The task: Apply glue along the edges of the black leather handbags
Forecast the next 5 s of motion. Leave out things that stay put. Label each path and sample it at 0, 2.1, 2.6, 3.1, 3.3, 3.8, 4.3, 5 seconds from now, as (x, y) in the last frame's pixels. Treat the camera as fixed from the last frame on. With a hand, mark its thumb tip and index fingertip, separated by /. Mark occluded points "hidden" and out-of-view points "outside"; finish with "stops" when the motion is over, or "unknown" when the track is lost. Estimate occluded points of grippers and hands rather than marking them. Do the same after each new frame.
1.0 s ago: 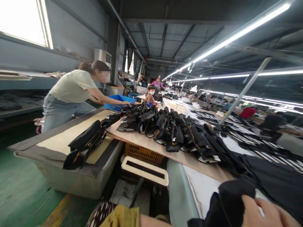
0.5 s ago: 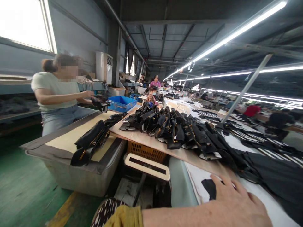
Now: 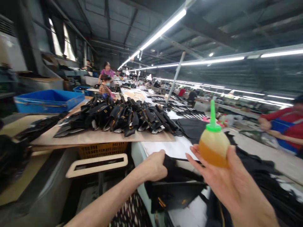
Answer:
black leather handbag with gold zipper: (174, 186) hidden hidden (163, 209) (162, 211) (161, 212) (160, 212) (162, 216)
glue squeeze bottle with green nozzle: (214, 145) hidden hidden hidden (235, 204) (221, 197) (214, 190) (215, 198)

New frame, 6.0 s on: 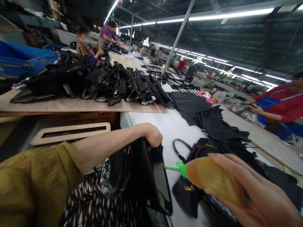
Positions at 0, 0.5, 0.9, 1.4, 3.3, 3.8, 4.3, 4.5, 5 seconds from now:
black leather handbag with gold zipper: (140, 173) (140, 175) (138, 175) (137, 171) hidden (151, 131) stops
glue squeeze bottle with green nozzle: (211, 178) (210, 179) (212, 192) (213, 200) (231, 170) (220, 170) (215, 163) (212, 163) (203, 170)
right hand: (214, 184)/(207, 160) (212, 183)/(210, 160) (219, 197)/(213, 173) (219, 210)/(214, 180) (237, 168)/(223, 158) (224, 170)/(224, 158) (219, 168)/(228, 155) (213, 168)/(223, 154) (207, 176)/(210, 160)

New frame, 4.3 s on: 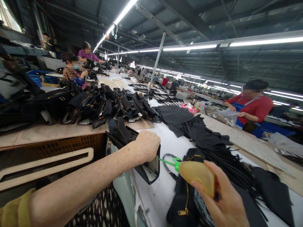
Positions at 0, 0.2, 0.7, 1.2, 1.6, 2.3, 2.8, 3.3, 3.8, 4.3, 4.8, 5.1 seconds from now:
black leather handbag with gold zipper: (136, 150) (135, 151) (134, 149) (131, 150) (126, 155) (129, 151) (124, 154) (121, 159) (120, 162) (120, 167) stops
glue squeeze bottle with green nozzle: (195, 175) (192, 176) (187, 186) (187, 189) (188, 187) (189, 183) (187, 187) (187, 189) (185, 200) (186, 205) (184, 209) (182, 212)
left hand: (152, 150)/(153, 148) (152, 150)/(153, 147) (153, 153)/(153, 151) (147, 159)/(149, 159) (142, 164)/(145, 164) (146, 154)/(147, 154) (140, 163)/(142, 164) (135, 174)/(139, 170) (132, 181)/(136, 177) (125, 188)/(131, 182) (124, 190)/(131, 184) (126, 190)/(132, 184)
right hand: (198, 180)/(204, 164) (194, 182)/(199, 164) (191, 192)/(191, 173) (188, 194)/(191, 176) (189, 191)/(193, 175) (193, 188)/(195, 171) (188, 192)/(192, 175) (187, 191)/(193, 177) (186, 201)/(192, 187) (188, 206)/(194, 193) (186, 207)/(192, 196) (185, 211)/(192, 199)

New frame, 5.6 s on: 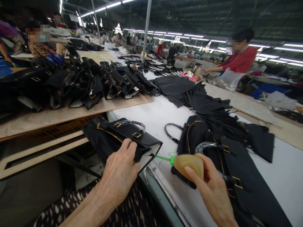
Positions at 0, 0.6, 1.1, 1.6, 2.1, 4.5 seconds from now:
black leather handbag with gold zipper: (122, 142) (122, 142) (123, 142) (124, 141) (124, 141) (127, 149)
glue squeeze bottle with green nozzle: (187, 166) (184, 171) (181, 177) (179, 180) (179, 181) (199, 140)
left hand: (132, 159)/(136, 155) (132, 160)/(137, 154) (133, 160)/(137, 154) (133, 157)/(136, 153) (134, 156)/(137, 152) (150, 183)/(145, 179)
right hand: (189, 165)/(194, 156) (186, 171)/(190, 160) (182, 177)/(186, 164) (181, 179)/(184, 166) (181, 179)/(183, 168) (203, 140)/(188, 141)

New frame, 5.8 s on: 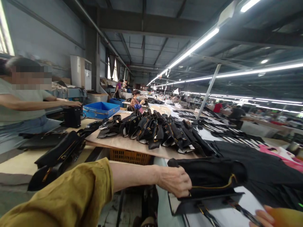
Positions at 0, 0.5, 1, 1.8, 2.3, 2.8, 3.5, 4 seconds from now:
black leather handbag with gold zipper: (208, 184) (224, 207) (219, 206) (218, 216) outside outside (206, 205) (206, 215)
left hand: (189, 192)/(184, 190) outside/(194, 215) (224, 221)/(219, 212) (212, 194)/(219, 198) (238, 216)/(240, 216) outside (229, 218)/(226, 220) (219, 192)/(222, 197)

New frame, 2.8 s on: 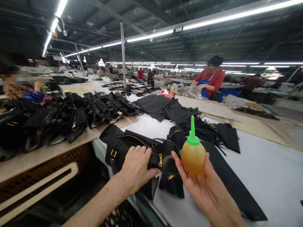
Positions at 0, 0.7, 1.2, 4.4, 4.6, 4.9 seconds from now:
black leather handbag with gold zipper: (137, 158) (114, 154) (113, 162) (117, 188) stops
glue squeeze bottle with green nozzle: (193, 156) (202, 148) (187, 145) (170, 154) (172, 157) (166, 144)
left hand: (158, 172)/(151, 158) (128, 148)/(128, 151) (120, 138)/(124, 138) (129, 154)/(129, 158) (130, 155)/(129, 159) (131, 156)/(129, 160)
right hand: (202, 153)/(193, 146) (208, 144)/(189, 141) (185, 142)/(190, 127) (169, 161)/(162, 144) (170, 162)/(166, 142) (164, 148)/(161, 133)

